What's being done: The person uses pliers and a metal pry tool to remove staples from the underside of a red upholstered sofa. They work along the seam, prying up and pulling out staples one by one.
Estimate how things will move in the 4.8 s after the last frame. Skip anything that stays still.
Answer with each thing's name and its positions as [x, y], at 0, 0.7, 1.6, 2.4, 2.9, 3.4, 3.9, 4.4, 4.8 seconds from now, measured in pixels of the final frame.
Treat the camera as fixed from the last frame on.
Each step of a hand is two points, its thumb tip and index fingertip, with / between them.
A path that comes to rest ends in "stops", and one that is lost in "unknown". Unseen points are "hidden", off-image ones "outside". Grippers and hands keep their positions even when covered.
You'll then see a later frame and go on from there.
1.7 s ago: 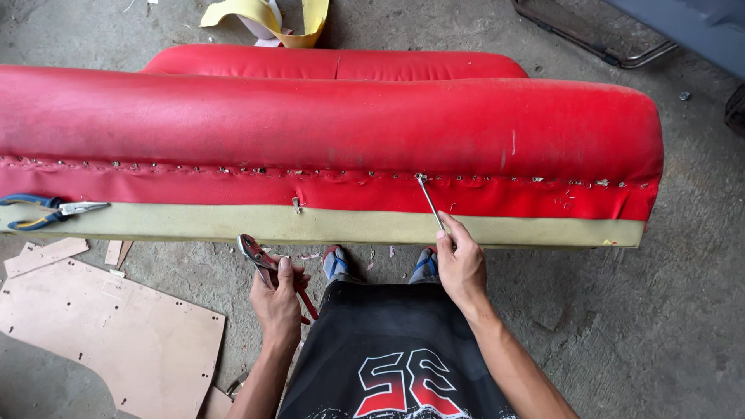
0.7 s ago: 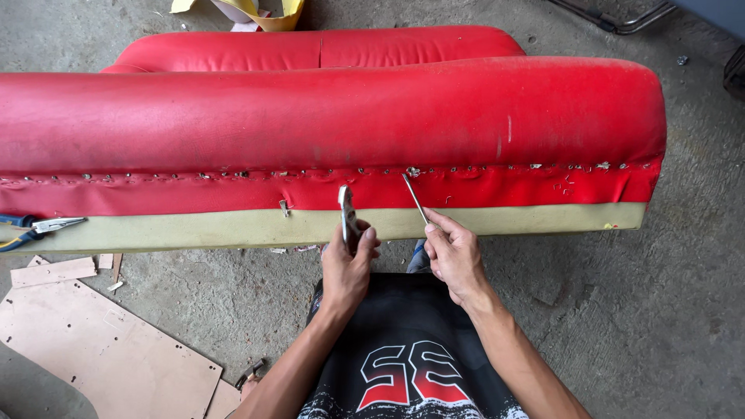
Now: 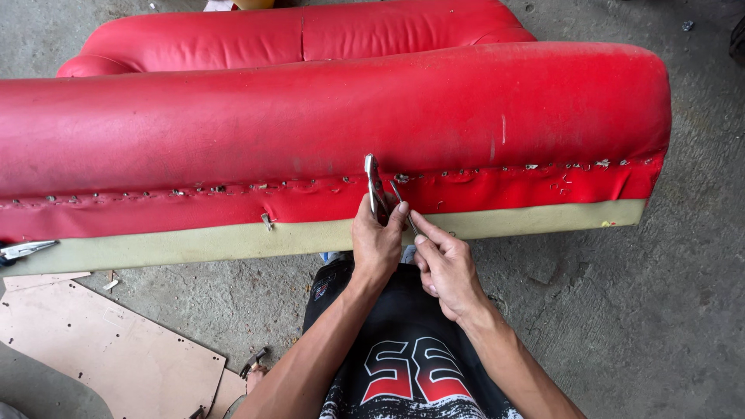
red-handled slip-joint pliers: [377, 193] [378, 204] [376, 202] [308, 237] [213, 230] [221, 138] [218, 133] [218, 124] [326, 221]
left hand: [406, 203]/[394, 206] [404, 213]/[396, 213] [405, 207]/[397, 210] [333, 235]/[330, 237] [241, 218]/[239, 230] [257, 155]/[237, 161] [253, 143]/[238, 156] [251, 133]/[237, 146] [329, 216]/[339, 224]
right hand: [418, 240]/[412, 214] [420, 252]/[413, 230] [421, 248]/[412, 227] [413, 228]/[405, 226] [413, 233]/[403, 231] [407, 237]/[400, 240] [409, 229]/[398, 237] [409, 221]/[398, 228] [416, 251]/[405, 246]

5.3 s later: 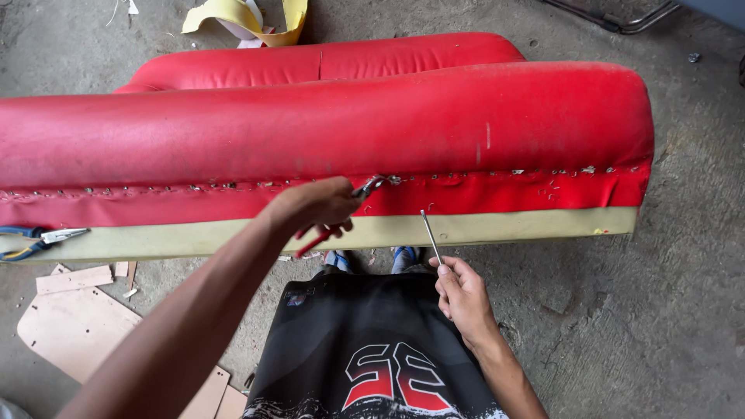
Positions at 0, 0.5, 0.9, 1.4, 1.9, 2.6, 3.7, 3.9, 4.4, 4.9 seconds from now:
red-handled slip-joint pliers: [347, 207] [348, 192] [358, 195] [339, 238] [279, 338] [296, 277] [303, 256] stops
metal flat-tipped pry tool: [435, 247] [459, 236] [461, 231] [436, 217] [410, 169] [400, 155] [392, 147] [391, 148] [390, 151] [379, 152]
left hand: [361, 200]/[349, 216] [346, 179]/[338, 195] [367, 194]/[348, 213] [350, 243]/[353, 247] [266, 326]/[279, 318] [320, 261]/[310, 270] [329, 236]/[310, 245] stops
right hand: [441, 268]/[430, 264] [469, 255]/[457, 253] [472, 250]/[461, 248] [447, 238]/[438, 232] [437, 165]/[419, 163] [432, 143]/[412, 146] [400, 134]/[405, 138] [402, 133]/[405, 127] [405, 130]/[412, 122] [382, 139]/[392, 121]

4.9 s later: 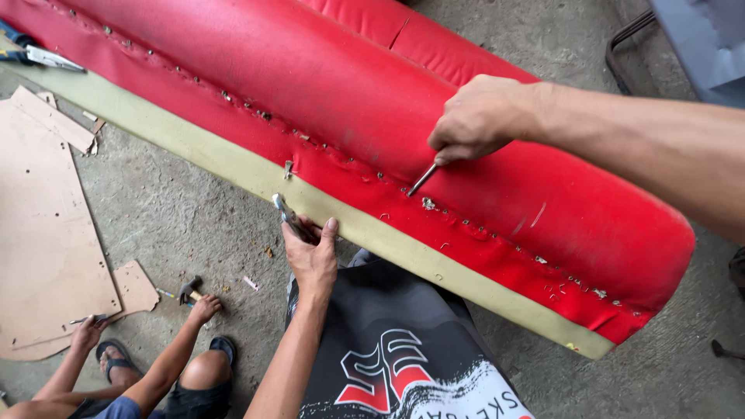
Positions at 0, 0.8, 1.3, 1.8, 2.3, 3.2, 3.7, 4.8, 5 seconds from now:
red-handled slip-joint pliers: [297, 225] [312, 218] [361, 226] [351, 202] [348, 203] [364, 224] [372, 202] [374, 201] [376, 210]
metal flat-tipped pry tool: [430, 172] [436, 139] [505, 235] [510, 272] [501, 285] [475, 244] [457, 256] [474, 268] [472, 271]
left hand: [332, 219]/[310, 220] [334, 227]/[331, 223] [378, 217]/[367, 231] [364, 204]/[351, 215] [368, 202]/[347, 215] [369, 229]/[365, 237] [383, 204]/[364, 206] [386, 202]/[354, 215] [387, 213]/[361, 224]
right hand: [441, 163]/[460, 151] [450, 142]/[469, 138] [512, 245]/[513, 253] [518, 286]/[515, 291] [508, 299]/[506, 300] [489, 266]/[487, 254] [467, 276]/[467, 265] [483, 289]/[482, 279] [482, 293]/[481, 281]

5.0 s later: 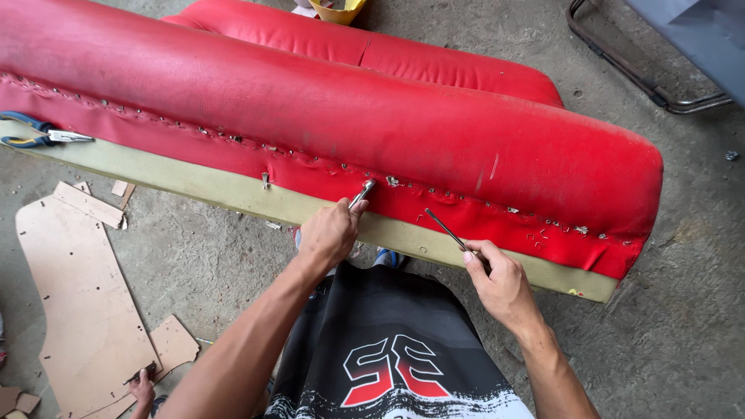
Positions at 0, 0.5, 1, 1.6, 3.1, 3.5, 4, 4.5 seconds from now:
red-handled slip-joint pliers: [355, 203] [338, 224] [268, 288] [244, 240] [222, 116] stops
metal flat-tipped pry tool: [455, 237] [437, 229] [400, 189] [385, 223] [373, 218] [363, 213] [363, 218] [358, 218]
left hand: [364, 202]/[346, 219] [342, 225]/[343, 232] [243, 279]/[263, 270] [238, 233]/[262, 231] [218, 96]/[237, 119] [220, 91]/[240, 113] stops
right hand: [467, 255]/[467, 245] [451, 246]/[452, 233] [414, 206]/[408, 182] [385, 244]/[393, 222] [367, 241]/[377, 224] [348, 236]/[358, 217] [357, 241]/[369, 220] [351, 237]/[364, 218]

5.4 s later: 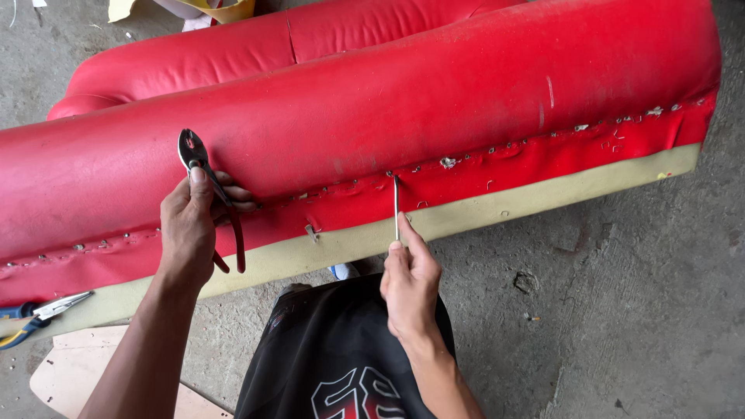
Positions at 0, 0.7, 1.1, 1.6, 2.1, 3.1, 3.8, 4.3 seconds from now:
metal flat-tipped pry tool: [397, 216] [392, 224] [389, 219] [388, 217] [393, 223] [385, 218] stops
left hand: [193, 170]/[225, 181] [196, 161]/[231, 174] [196, 160]/[232, 174] [196, 158]/[232, 172] [195, 157]/[231, 172] [195, 155]/[233, 170] [195, 154]/[234, 170] [199, 159]/[237, 175]
right hand: [394, 243]/[399, 214] [395, 247]/[399, 220] [389, 242]/[393, 216] [391, 243]/[394, 217] [396, 247]/[399, 221] [390, 240]/[391, 215] [384, 244]/[382, 220] [390, 244]/[385, 223]

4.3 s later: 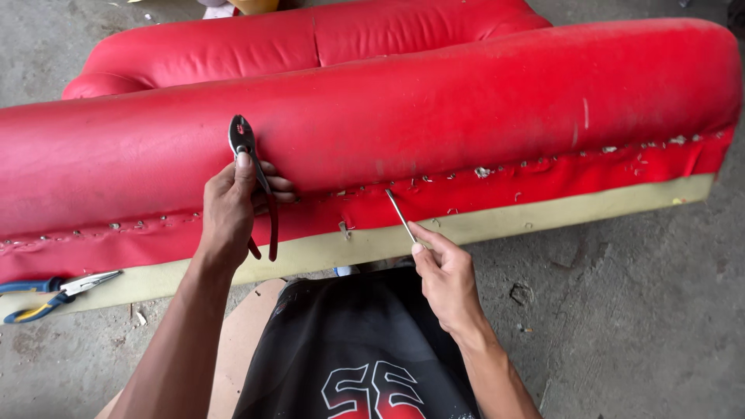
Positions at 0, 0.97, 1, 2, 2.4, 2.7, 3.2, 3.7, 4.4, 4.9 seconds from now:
metal flat-tipped pry tool: [405, 225] [386, 223] [385, 222] [384, 218] [376, 222] [371, 222] [379, 219] [367, 227] [376, 219] [371, 207]
left hand: [242, 151]/[272, 169] [241, 138]/[274, 157] [241, 138]/[273, 157] [242, 143]/[276, 162] [241, 140]/[276, 156] [239, 141]/[277, 158] [241, 136]/[277, 156] [241, 134]/[274, 152] [241, 139]/[277, 158] [242, 142]/[276, 158]
right hand: [414, 248]/[409, 226] [395, 248]/[395, 223] [394, 247]/[394, 223] [392, 246]/[391, 221] [375, 246]/[377, 223] [375, 243]/[367, 223] [389, 240]/[375, 220] [379, 254]/[371, 230] [389, 243]/[381, 219] [379, 233]/[379, 213]

